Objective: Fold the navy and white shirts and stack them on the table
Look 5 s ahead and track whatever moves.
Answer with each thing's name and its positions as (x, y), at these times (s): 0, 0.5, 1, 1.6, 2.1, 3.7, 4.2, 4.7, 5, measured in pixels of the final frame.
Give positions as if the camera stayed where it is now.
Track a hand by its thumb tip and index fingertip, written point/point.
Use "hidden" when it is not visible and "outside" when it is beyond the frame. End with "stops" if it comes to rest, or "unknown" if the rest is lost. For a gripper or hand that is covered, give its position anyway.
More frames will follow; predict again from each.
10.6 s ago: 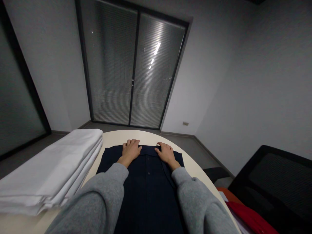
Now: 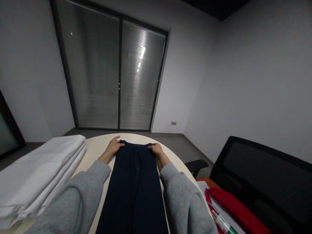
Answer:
navy shirt: (135, 185) (137, 184) outside outside outside outside outside outside outside
left hand: (126, 144)/(121, 136) (124, 142)/(126, 131) (104, 191)/(124, 176) (110, 213)/(125, 196) (132, 189)/(134, 173) outside unknown

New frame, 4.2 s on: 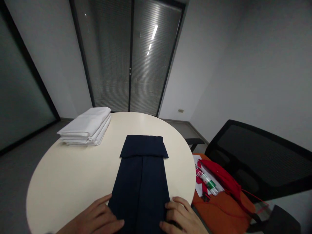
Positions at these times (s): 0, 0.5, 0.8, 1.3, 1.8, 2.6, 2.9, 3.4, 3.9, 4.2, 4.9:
navy shirt: (142, 179) (144, 166) (144, 165) (144, 166) (144, 167) (149, 178) (144, 182) (147, 184) (153, 160) (154, 161) (170, 133)
left hand: (101, 228)/(123, 224) (128, 170)/(129, 166) (126, 168)/(131, 150) (129, 147)/(127, 137) (135, 143)/(136, 138) (140, 181)/(142, 168) (146, 184)/(151, 163) (142, 174)/(144, 149) (128, 151)/(129, 137) (129, 157)/(133, 141) (119, 138)/(121, 127)
right hand: (167, 232)/(159, 226) (164, 176)/(165, 161) (164, 169)/(165, 158) (162, 153)/(163, 144) (158, 142)/(156, 135) (162, 182)/(161, 179) (146, 181)/(145, 161) (146, 175)/(141, 161) (160, 140)/(159, 138) (150, 148)/(151, 146) (158, 127)/(162, 124)

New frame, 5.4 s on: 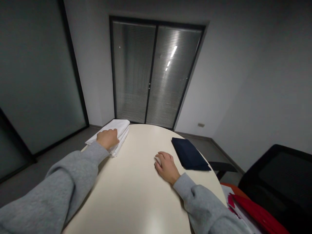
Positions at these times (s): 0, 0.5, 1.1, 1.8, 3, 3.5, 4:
white shirt: (111, 134) (129, 149) (155, 173) (151, 169) (152, 162) (150, 167) (151, 186)
right hand: (157, 163)/(155, 157) (170, 152)/(169, 144) (174, 165)/(173, 161) (174, 179)/(171, 169) (170, 176)/(172, 163) (164, 173)/(159, 172) outside

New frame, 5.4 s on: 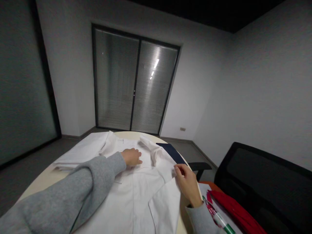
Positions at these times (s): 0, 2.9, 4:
white shirt: (134, 189) (142, 165) (136, 172)
left hand: (141, 162)/(140, 158) (169, 156)/(167, 147) (117, 123)/(115, 119)
right hand: (176, 167)/(173, 169) (184, 145)/(180, 147) (183, 128)/(185, 127)

